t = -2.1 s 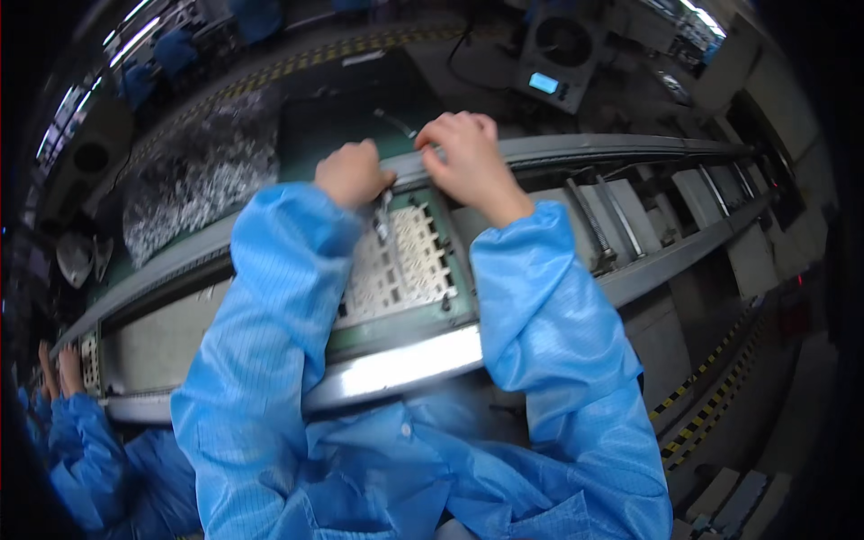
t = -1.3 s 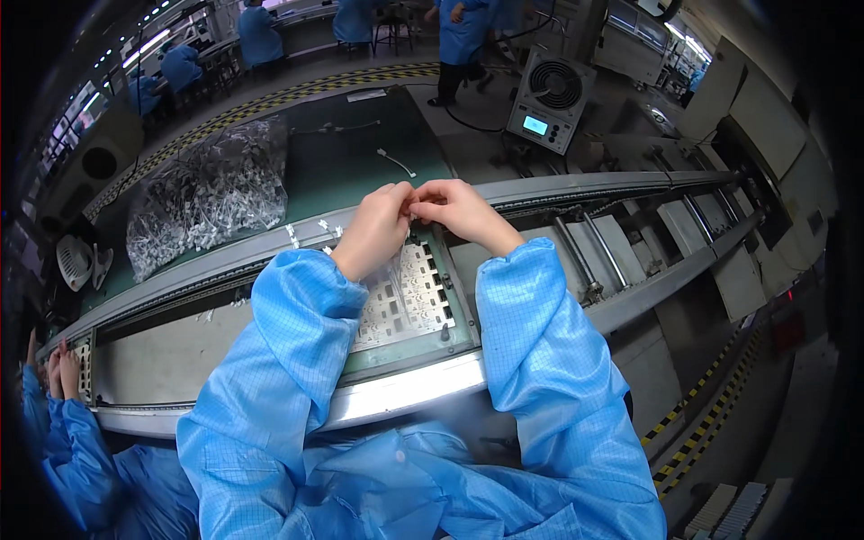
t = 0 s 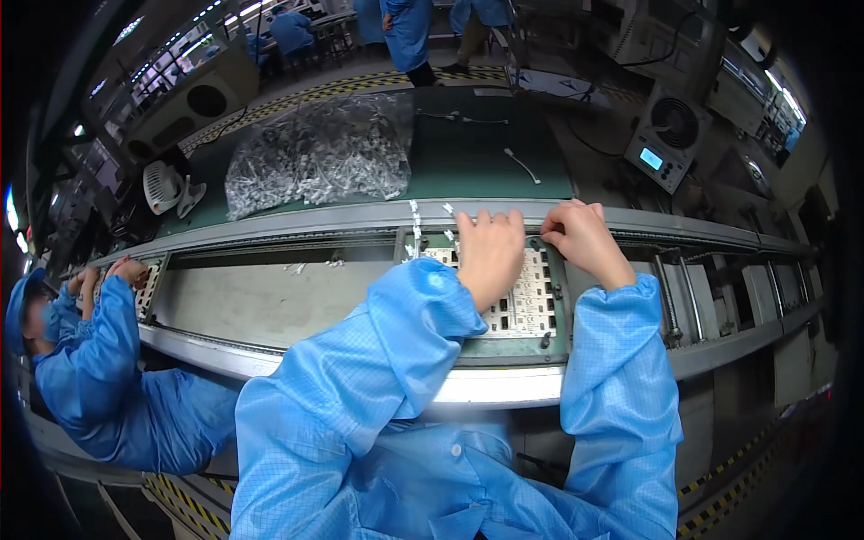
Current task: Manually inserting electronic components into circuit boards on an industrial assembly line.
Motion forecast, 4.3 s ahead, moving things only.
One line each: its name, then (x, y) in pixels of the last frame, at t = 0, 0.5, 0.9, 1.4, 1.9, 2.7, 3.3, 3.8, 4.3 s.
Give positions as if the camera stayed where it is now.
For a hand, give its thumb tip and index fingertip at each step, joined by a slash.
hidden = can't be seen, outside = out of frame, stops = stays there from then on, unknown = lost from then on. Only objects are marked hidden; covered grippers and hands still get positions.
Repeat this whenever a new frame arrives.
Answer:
left hand: (506, 246)/(508, 229) (512, 251)/(522, 234) (505, 224)/(494, 210) (468, 221)/(452, 216) (456, 211)/(451, 202) (499, 248)/(511, 243) (491, 233)/(511, 228) (430, 215)/(402, 208) (429, 223)/(434, 222)
right hand: (547, 237)/(549, 236) (552, 230)/(550, 219) (553, 238)/(552, 233) (544, 231)/(544, 228) (539, 231)/(540, 225) (548, 236)/(556, 233) (544, 226)/(551, 223) (548, 218)/(551, 216) (553, 213)/(558, 211)

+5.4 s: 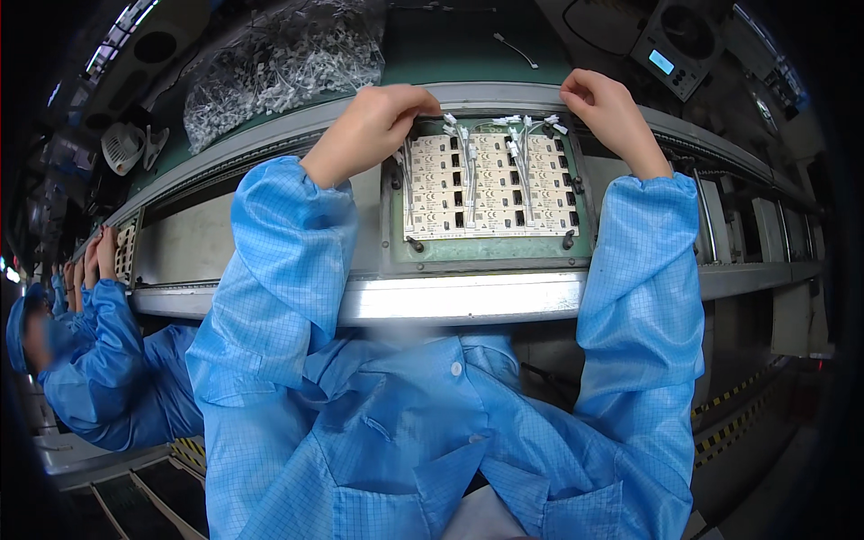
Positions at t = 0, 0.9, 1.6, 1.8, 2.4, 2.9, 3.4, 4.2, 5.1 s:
green carrier tray with white circuit boards: (489, 190) (489, 190) (489, 190) (489, 190) (540, 168) (753, 188) (758, 172) (25, 214) (25, 214)
left hand: (418, 115)/(433, 111) (429, 118)/(437, 110) (360, 95)/(376, 87) (319, 136)/(328, 131) (337, 124)/(347, 119) (347, 198)/(370, 177) (436, 222)/(414, 205) (410, 269)/(426, 227) (203, 172)/(201, 173)
right hand: (563, 94)/(569, 94) (560, 96)/(566, 94) (553, 84)/(556, 76) (434, 149)/(444, 123) (454, 183)/(457, 146) (731, 205)/(735, 199) (772, 219)/(772, 223) (725, 159)/(732, 161) (183, 111)/(189, 102)

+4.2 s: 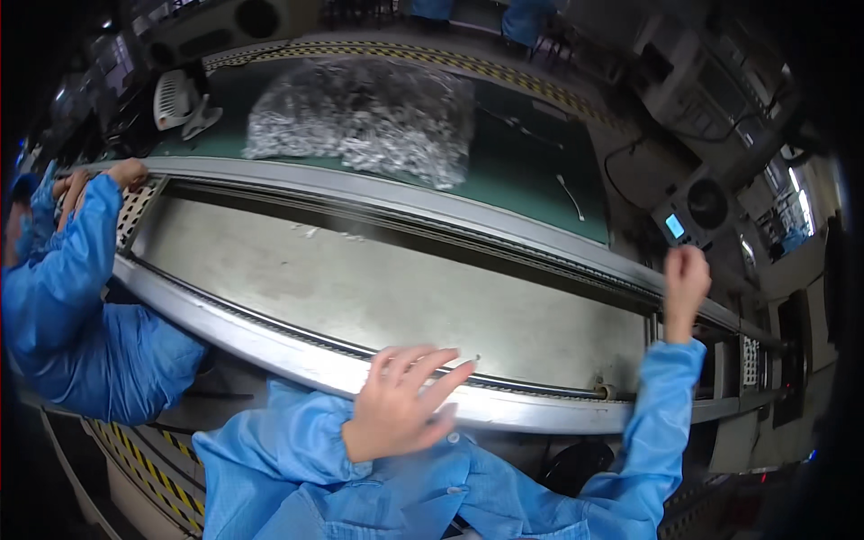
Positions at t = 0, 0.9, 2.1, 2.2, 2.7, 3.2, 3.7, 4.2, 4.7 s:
left hand: (439, 397)/(464, 362) (157, 272)/(154, 271) (112, 243)/(98, 224) (113, 241)/(98, 218) (107, 253)/(92, 232) (120, 251)/(104, 233) (149, 250)/(132, 222) (159, 255)/(138, 222) (166, 246)/(140, 213)
right hand: (675, 250)/(680, 249) (125, 169)/(131, 157) (107, 202)/(129, 169) (146, 174)/(153, 159) (82, 262)/(88, 237) (113, 186)/(128, 167) (133, 175)/(161, 150) (136, 181)/(157, 165) (138, 186)/(153, 127)

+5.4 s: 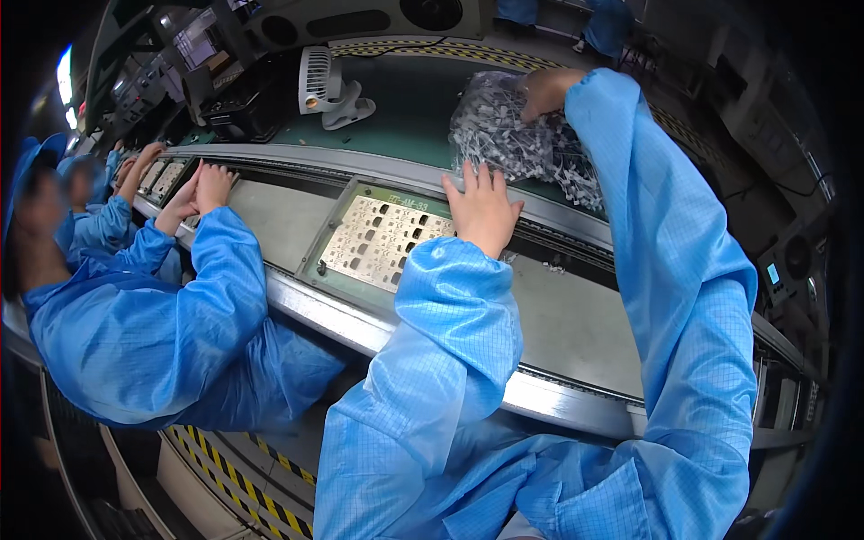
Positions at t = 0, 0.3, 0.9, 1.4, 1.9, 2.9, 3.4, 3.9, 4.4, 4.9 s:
handful of white connector wires: hidden hidden hidden (547, 106) (583, 99) (699, 141) (684, 184) (676, 203) (670, 208) (670, 208)
left hand: (520, 204)/(497, 169) (515, 202)/(490, 174) (517, 203)/(493, 176) (508, 209)/(486, 182) (516, 209)/(494, 181) (511, 209)/(494, 181) (515, 207)/(499, 177) (518, 206)/(504, 172) (523, 200)/(519, 156) (530, 194)/(529, 153)
right hand: (530, 122)/(530, 99) (490, 144)/(514, 123) (521, 142)/(517, 116) (539, 122)/(522, 90) (604, 115)/(573, 79) (697, 148)/(701, 144) (683, 195)/(691, 185) (669, 214)/(691, 191) (669, 163)/(672, 162) (681, 152)/(678, 150)

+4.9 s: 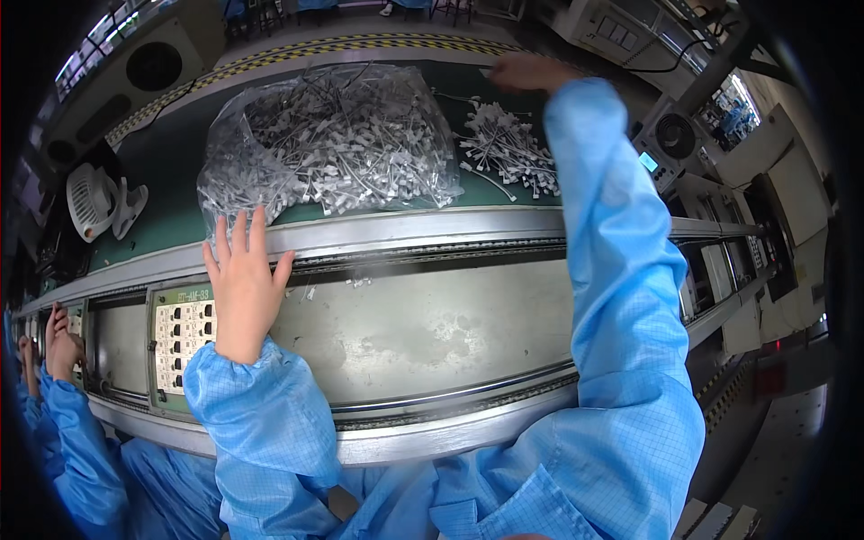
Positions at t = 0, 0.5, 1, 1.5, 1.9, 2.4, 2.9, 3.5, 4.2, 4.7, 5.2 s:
green carrier tray with white circuit boards: (200, 347) (200, 347) (200, 347) (200, 347) (200, 347) (224, 339) (376, 307) (505, 301) stops
short wire with white connector: hidden hidden hidden hidden hidden (640, 196) (634, 202) (611, 209) (558, 208) (496, 236) (508, 232)
right hand: (487, 81)/(485, 79) (463, 91)/(453, 75) (525, 117)/(520, 109) (696, 208)/(692, 196) (593, 123)/(588, 105) (656, 189)/(645, 182) (650, 193)/(634, 200) (631, 204)/(630, 200) (577, 246)/(569, 234) (524, 269)/(520, 260) (534, 261)/(533, 254)

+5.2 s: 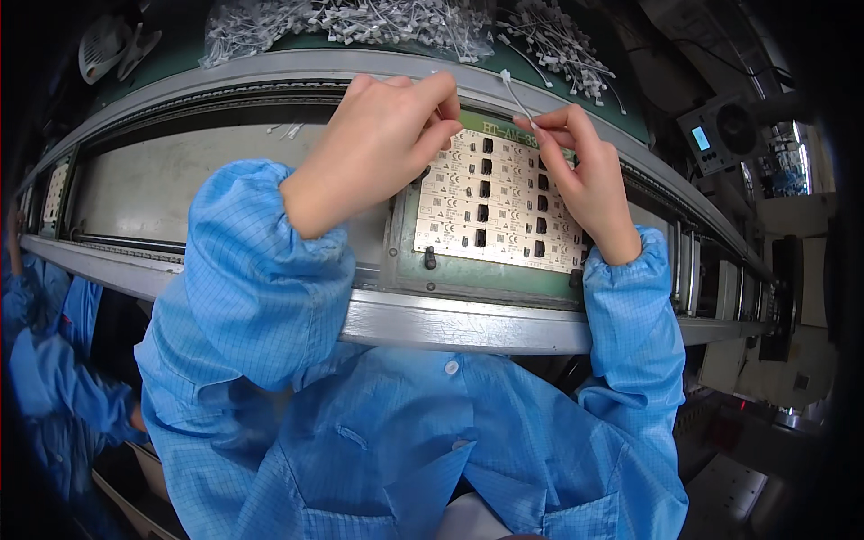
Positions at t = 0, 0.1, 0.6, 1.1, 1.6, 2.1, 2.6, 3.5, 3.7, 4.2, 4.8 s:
short wire with white connector: (436, 89) (438, 89) (450, 91) (449, 58) (451, 80) (460, 79) (461, 78) hidden hidden (469, 90) (469, 90)
short wire with white connector: hidden hidden hidden hidden hidden (537, 60) (551, 53) (620, 120) (593, 131) (571, 126) (566, 126)
short wire with white connector: hidden hidden hidden hidden hidden hidden hidden hidden hidden (573, 41) (471, 94)
left hand: (450, 125)/(445, 120) (456, 123)/(445, 116) (443, 129)/(433, 129) (442, 82)/(438, 77) (444, 124)/(442, 118) (442, 122)/(441, 118) (443, 120)/(443, 119) (541, 39)/(561, 32) (559, 30)/(557, 21) (554, 31)/(549, 33) (467, 154)/(471, 150)
right hand: (541, 129)/(543, 123) (544, 126)/(546, 121) (541, 132)/(542, 128) (508, 147)/(509, 142) (517, 155)/(511, 143) (568, 83)/(568, 74) (588, 81)/(584, 77) (638, 157)/(636, 148) (612, 164)/(612, 159) (580, 171)/(580, 170) (565, 94)/(565, 79)

